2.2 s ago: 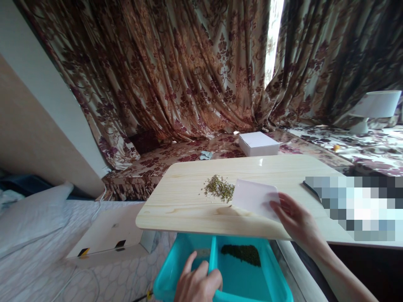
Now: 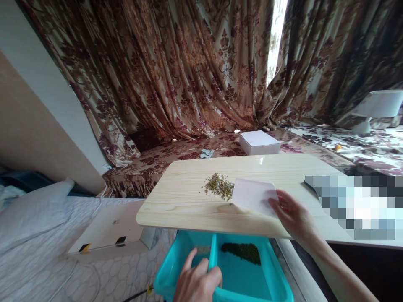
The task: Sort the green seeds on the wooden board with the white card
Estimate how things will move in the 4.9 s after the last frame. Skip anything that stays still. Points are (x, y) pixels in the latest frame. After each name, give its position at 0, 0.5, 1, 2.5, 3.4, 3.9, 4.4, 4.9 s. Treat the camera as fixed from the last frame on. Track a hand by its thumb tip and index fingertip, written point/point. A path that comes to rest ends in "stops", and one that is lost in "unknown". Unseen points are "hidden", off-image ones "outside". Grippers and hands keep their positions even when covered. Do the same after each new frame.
white plastic card: (254, 196) (256, 191) hidden (252, 197) (250, 198) (244, 215) (267, 193) (258, 194)
turquoise two-compartment bin: (222, 268) (223, 266) (222, 267) (212, 268) (212, 269) (205, 266) (219, 270) (240, 276)
left hand: (220, 284)/(214, 288) (208, 281)/(214, 286) (208, 280)/(213, 285) outside/(207, 289) (218, 300)/(207, 289) (212, 296)/(202, 287) outside/(214, 289) outside/(232, 290)

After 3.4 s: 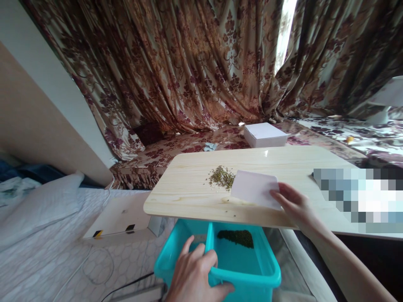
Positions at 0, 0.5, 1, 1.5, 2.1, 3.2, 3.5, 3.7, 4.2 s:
white plastic card: (256, 190) (249, 207) (273, 185) (264, 186) (254, 194) (260, 183) (257, 185) (263, 184) (266, 188)
turquoise two-compartment bin: (217, 256) (211, 253) (224, 257) (245, 263) (262, 262) (220, 255) (220, 256) stops
left hand: (224, 283)/(213, 273) (218, 280)/(208, 271) (231, 289)/(220, 274) outside/(237, 275) outside/(255, 274) (227, 277)/(212, 272) (224, 280)/(212, 273) (222, 286)/(214, 272) (222, 291)/(214, 275)
right hand: (268, 189)/(268, 187) (264, 201)/(262, 199) (288, 188)/(288, 184) (277, 188)/(276, 185) (267, 194)/(268, 194) (271, 183)/(271, 181) (269, 184)/(270, 183) (275, 185)/(276, 183) (279, 189)/(280, 186)

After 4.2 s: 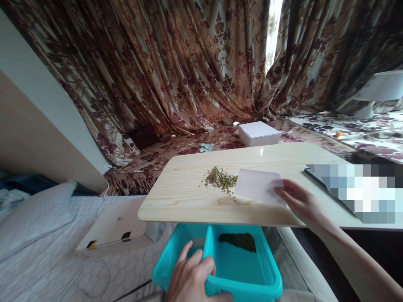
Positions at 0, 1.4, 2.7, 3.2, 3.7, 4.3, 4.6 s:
white plastic card: (259, 187) (260, 190) (256, 188) (255, 195) (257, 187) (252, 186) (250, 185)
right hand: (272, 187)/(273, 184) (275, 192)/(274, 188) (269, 189)/(269, 187) (268, 194)/(268, 191) (270, 188)/(270, 185) (264, 185)/(264, 184) (261, 184)/(262, 183)

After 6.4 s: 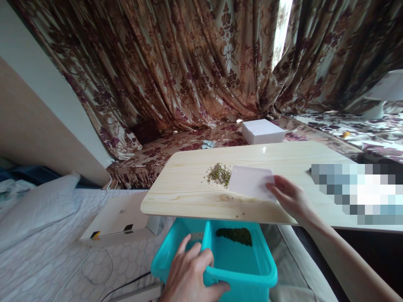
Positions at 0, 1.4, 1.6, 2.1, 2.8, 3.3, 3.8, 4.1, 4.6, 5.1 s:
white plastic card: (252, 183) (236, 210) (269, 190) (256, 188) (255, 182) (253, 184) (255, 183) (252, 184) (254, 185) (254, 189)
left hand: (218, 282)/(208, 274) (209, 272)/(201, 268) (205, 267)/(207, 268) (223, 279)/(211, 272) (220, 287)/(210, 275) (217, 285)/(208, 274) (218, 285)/(208, 274) (217, 284)/(207, 274) (218, 286)/(208, 270) (216, 283)/(206, 270)
right hand: (264, 183)/(264, 182) (251, 208)/(251, 204) (281, 196)/(283, 190) (269, 190)/(269, 187) (267, 186)/(267, 183) (266, 186)/(265, 184) (267, 187)/(266, 184) (266, 186)/(264, 183) (266, 186)/(267, 184) (267, 189)/(267, 187)

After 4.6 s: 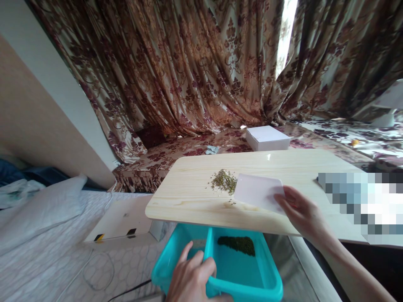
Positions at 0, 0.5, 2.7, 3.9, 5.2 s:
white plastic card: (259, 193) (259, 197) (271, 186) stops
turquoise two-compartment bin: (216, 263) (217, 263) (230, 263) (227, 267) (227, 266)
left hand: (222, 299)/(211, 280) (220, 295)/(210, 281) (226, 274)/(221, 282) (231, 301)/(220, 283) outside/(221, 285)
right hand: (272, 195)/(272, 193) (272, 198)/(273, 196) (284, 188)/(283, 186) stops

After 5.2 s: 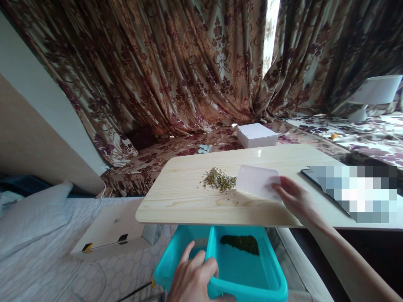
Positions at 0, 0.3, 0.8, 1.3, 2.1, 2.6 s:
white plastic card: (259, 182) (259, 183) (261, 185) (259, 188) (264, 194) (257, 194)
left hand: (225, 301)/(213, 280) (224, 296)/(213, 280) (223, 292)/(212, 278) (217, 283)/(212, 279) (206, 273)/(210, 276) (213, 279)/(207, 278)
right hand: (271, 183)/(270, 181) (272, 185)/(270, 182) (275, 186)/(274, 183) (271, 187)/(272, 184) (281, 196)/(280, 191) (272, 195)/(272, 191)

